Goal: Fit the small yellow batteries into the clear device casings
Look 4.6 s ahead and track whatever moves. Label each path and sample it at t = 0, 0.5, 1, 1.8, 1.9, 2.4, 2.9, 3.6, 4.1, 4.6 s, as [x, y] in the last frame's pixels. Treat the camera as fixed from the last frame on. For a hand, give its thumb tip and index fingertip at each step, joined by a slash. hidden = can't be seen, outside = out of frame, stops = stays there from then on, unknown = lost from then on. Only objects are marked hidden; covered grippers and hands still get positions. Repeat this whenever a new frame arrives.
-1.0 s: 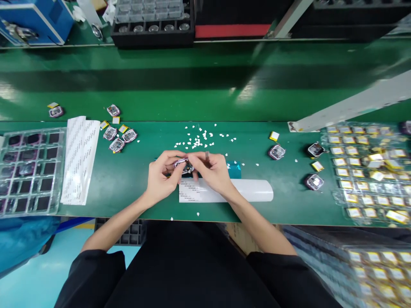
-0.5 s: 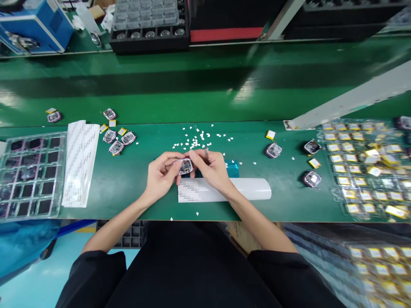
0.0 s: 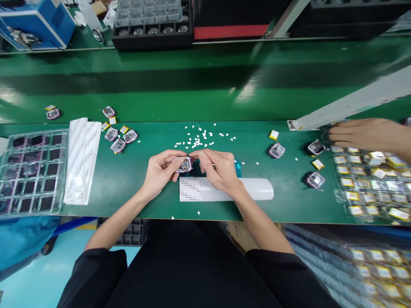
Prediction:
clear purple casing with wired yellow battery: [184, 164] [191, 193] [193, 194] [200, 197] [199, 197] [198, 198] [199, 197] [196, 181] [197, 180] [180, 164]
metal tweezers: hidden [233, 192] [231, 199] [231, 200] [230, 200] [229, 200] [231, 201] [220, 175] [216, 175] [233, 195]
left hand: [186, 158]/[186, 157] [190, 195]/[193, 192] [191, 194]/[195, 191] [196, 200]/[203, 189] [196, 201]/[204, 190] [196, 202]/[203, 191] [198, 200]/[205, 191] [188, 181]/[194, 180] [188, 178]/[194, 176] [178, 165]/[177, 161]
right hand: [199, 155]/[186, 157] [222, 188]/[217, 191] [222, 196]/[213, 199] [222, 195]/[210, 196] [221, 195]/[210, 196] [221, 194]/[210, 196] [221, 195]/[209, 196] [209, 171]/[202, 170] [209, 180]/[194, 175] [219, 182]/[215, 177]

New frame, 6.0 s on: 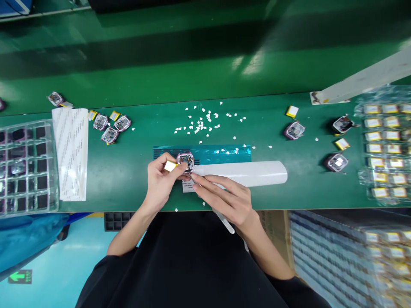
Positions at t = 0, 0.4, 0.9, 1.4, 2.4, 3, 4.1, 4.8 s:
clear purple casing with wired yellow battery: [185, 163] [188, 162] [150, 90] [120, 87] stops
clear purple casing with wired yellow battery: [123, 123] [123, 123] [123, 123] [120, 126] [183, 141] [177, 149] [185, 153] [184, 154]
metal tweezers: [215, 210] [223, 204] [237, 206] [233, 207] hidden hidden [202, 160] [199, 161]
left hand: [192, 162]/[178, 169] [192, 164]/[184, 157] [149, 93]/[146, 86] [126, 128]/[118, 126] [192, 146]/[189, 148] [182, 149]/[187, 154] [186, 151]/[187, 146] [183, 149]/[183, 147]
right hand: [200, 190]/[191, 187] [209, 188]/[201, 181] [222, 191]/[218, 189] [218, 193]/[214, 192] [190, 142]/[180, 125] [194, 147]/[184, 145] [199, 145]/[186, 140] [202, 145]/[186, 142]

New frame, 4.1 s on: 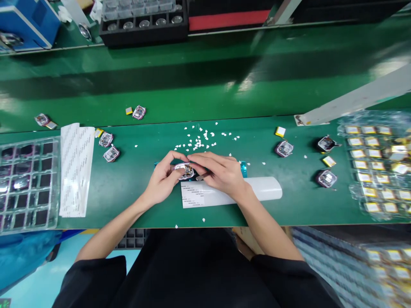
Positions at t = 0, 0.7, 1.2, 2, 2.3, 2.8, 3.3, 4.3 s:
clear purple casing with wired yellow battery: [185, 170] [184, 170] [181, 173] [192, 187] [190, 187] [190, 183] [191, 181] [197, 185]
metal tweezers: [201, 177] [198, 178] [199, 184] [253, 185] [229, 188] [228, 190] [250, 189] [235, 190]
left hand: [186, 168]/[187, 164] [183, 167]/[183, 165] [185, 167]/[180, 169] [200, 189]/[197, 194] [195, 187]/[190, 191] [195, 182]/[190, 185] [197, 181]/[197, 180] [203, 194]/[207, 179]
right hand: [198, 163]/[186, 158] [200, 163]/[186, 160] [197, 170]/[180, 166] [257, 168]/[224, 178] [230, 178]/[213, 186] [226, 182]/[209, 188] [252, 182]/[230, 179] [223, 183]/[208, 181]

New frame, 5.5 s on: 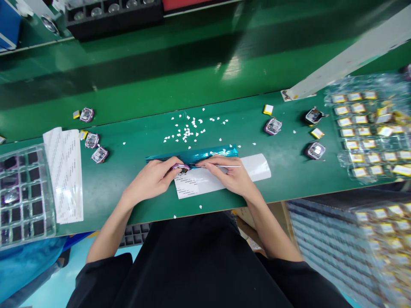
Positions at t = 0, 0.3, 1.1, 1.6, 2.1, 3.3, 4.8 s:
clear purple casing with wired yellow battery: [181, 168] [186, 171] [159, 139] [155, 143] [160, 148] [136, 106] [98, 95]
clear purple casing with wired yellow battery: [100, 155] [100, 155] [100, 155] [100, 155] [100, 155] [100, 155] [179, 152]
metal tweezers: [217, 166] [216, 173] [196, 165] [193, 170] [195, 172] [201, 169] [200, 164]
left hand: [182, 167]/[185, 169] [184, 171]/[186, 171] [160, 142]/[162, 148] [159, 145]/[151, 152] [165, 150]/[156, 156] [138, 115]/[129, 106] [180, 152]/[192, 148]
right hand: [205, 164]/[197, 166] [201, 174]/[191, 170] [185, 166]/[175, 160] [179, 169]/[172, 162] [183, 172]/[174, 164] [187, 164]/[179, 156] [188, 154]/[184, 153]

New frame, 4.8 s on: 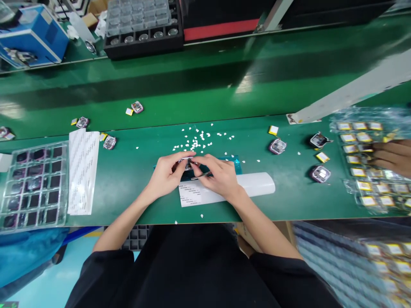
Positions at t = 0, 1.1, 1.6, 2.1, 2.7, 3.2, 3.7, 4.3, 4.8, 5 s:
clear purple casing with wired yellow battery: [186, 161] [184, 167] [183, 165] [182, 167] [186, 168] [187, 166] [185, 195] [185, 192] [183, 189] [195, 194]
metal tweezers: [205, 174] [203, 174] [203, 168] [203, 165] [204, 162] [207, 161] [225, 186] [223, 189] [243, 192] [238, 198]
left hand: [188, 161]/[199, 158] [188, 164]/[194, 163] [185, 165]/[190, 155] [183, 169]/[187, 158] [188, 167]/[188, 164] [191, 168]/[189, 163] [188, 194]/[192, 193] [187, 193]/[191, 191] [188, 191]/[191, 183] [201, 204]/[205, 185]
right hand: [195, 163]/[192, 162] [198, 162]/[189, 161] [199, 158]/[192, 151] [200, 164]/[185, 161] [192, 161]/[189, 165] [191, 162]/[185, 161] [222, 181]/[210, 188] [219, 186]/[209, 196] [244, 186]/[225, 188] [241, 192]/[218, 195]

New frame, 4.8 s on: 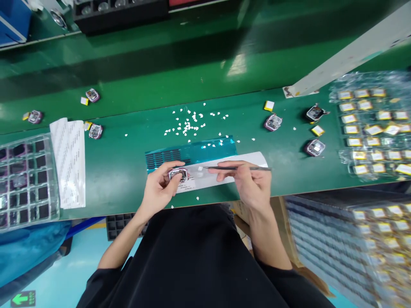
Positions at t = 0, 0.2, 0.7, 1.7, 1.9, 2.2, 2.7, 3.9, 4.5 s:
clear purple casing with wired yellow battery: [178, 175] [190, 178] [190, 180] [178, 173] [185, 168] [185, 166] [162, 140] [160, 136] [130, 99]
metal tweezers: [238, 169] [231, 174] [226, 175] [213, 161] [213, 159] [212, 162] [210, 125] [191, 164] [189, 160]
left hand: [182, 174]/[185, 167] [195, 185]/[199, 166] [196, 189]/[202, 170] [175, 176]/[183, 171] [179, 173]/[189, 170] [181, 168]/[189, 166] [161, 144]/[165, 136] [165, 137]/[159, 139] [134, 105]/[129, 103]
right hand: [238, 162]/[219, 166] [235, 167]/[212, 174] [222, 168]/[201, 176] [207, 160]/[197, 159] [206, 159]/[196, 158] [201, 164]/[191, 162] [199, 123]/[187, 119] [179, 157]/[170, 154] [183, 155]/[168, 149]

